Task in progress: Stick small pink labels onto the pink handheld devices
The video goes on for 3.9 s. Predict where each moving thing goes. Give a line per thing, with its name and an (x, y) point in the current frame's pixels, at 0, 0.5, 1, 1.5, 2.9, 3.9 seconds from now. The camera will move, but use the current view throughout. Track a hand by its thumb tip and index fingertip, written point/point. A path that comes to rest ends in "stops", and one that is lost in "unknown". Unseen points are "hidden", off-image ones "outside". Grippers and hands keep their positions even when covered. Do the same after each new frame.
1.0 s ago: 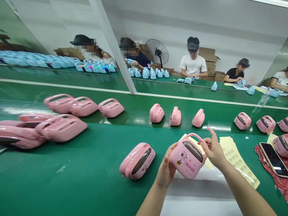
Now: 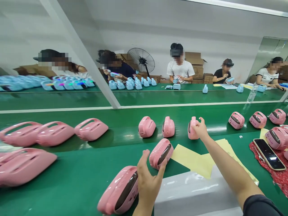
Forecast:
pink handheld device: (194, 128) (177, 167) (171, 166) (175, 165) (180, 168) (115, 168)
left hand: (167, 159)/(151, 151) (160, 174)/(167, 158) (155, 168)/(164, 152) (154, 163)/(163, 151) (175, 155)/(171, 150) (103, 160)/(100, 167)
right hand: (192, 125)/(199, 117) (218, 144)/(218, 136) (220, 150)/(220, 152) (220, 147)/(221, 150) (191, 162)/(190, 164) (188, 163)/(193, 139)

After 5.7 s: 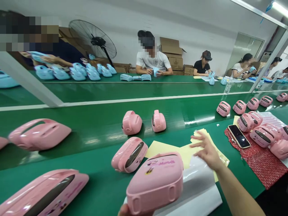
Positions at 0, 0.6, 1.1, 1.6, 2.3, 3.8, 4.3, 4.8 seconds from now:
pink handheld device: (155, 182) (143, 179) (148, 172) (164, 165) (158, 166) outside stops
glossy white backing sheet: (191, 192) (191, 192) (191, 192) (191, 192) (191, 192) (191, 192) (176, 197) (180, 195)
left hand: (113, 194)/(138, 161) (104, 189)/(138, 161) (112, 183)/(136, 160) (151, 160)/(164, 153) (146, 161)/(159, 153) outside/(153, 198) (168, 208)/(172, 187) unknown
right hand: (193, 153)/(196, 132) (209, 137)/(208, 139) (207, 138)/(209, 140) (174, 160)/(177, 159) (173, 158)/(171, 160) (198, 158)/(196, 155) (208, 140)/(207, 142) (185, 167)/(183, 148)

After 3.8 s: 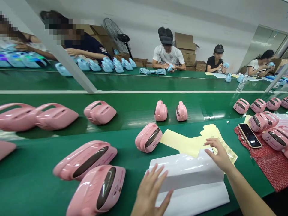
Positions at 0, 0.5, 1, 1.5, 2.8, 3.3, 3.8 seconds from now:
glossy white backing sheet: (189, 183) (186, 178) (188, 180) (199, 189) hidden hidden hidden
blank yellow backing sheet: (180, 143) (180, 143) (177, 142) (155, 171) hidden hidden hidden
yellow sticker sheets: (220, 143) (220, 143) (220, 143) (220, 143) (225, 140) (231, 139) (230, 142)
left hand: (166, 193)/(165, 175) (176, 187)/(181, 171) unknown
right hand: (206, 149)/(204, 146) (216, 135)/(215, 137) (193, 156)/(192, 139) (185, 174)/(183, 168) (227, 143)/(226, 141) (236, 138)/(235, 133) (218, 152)/(223, 146)

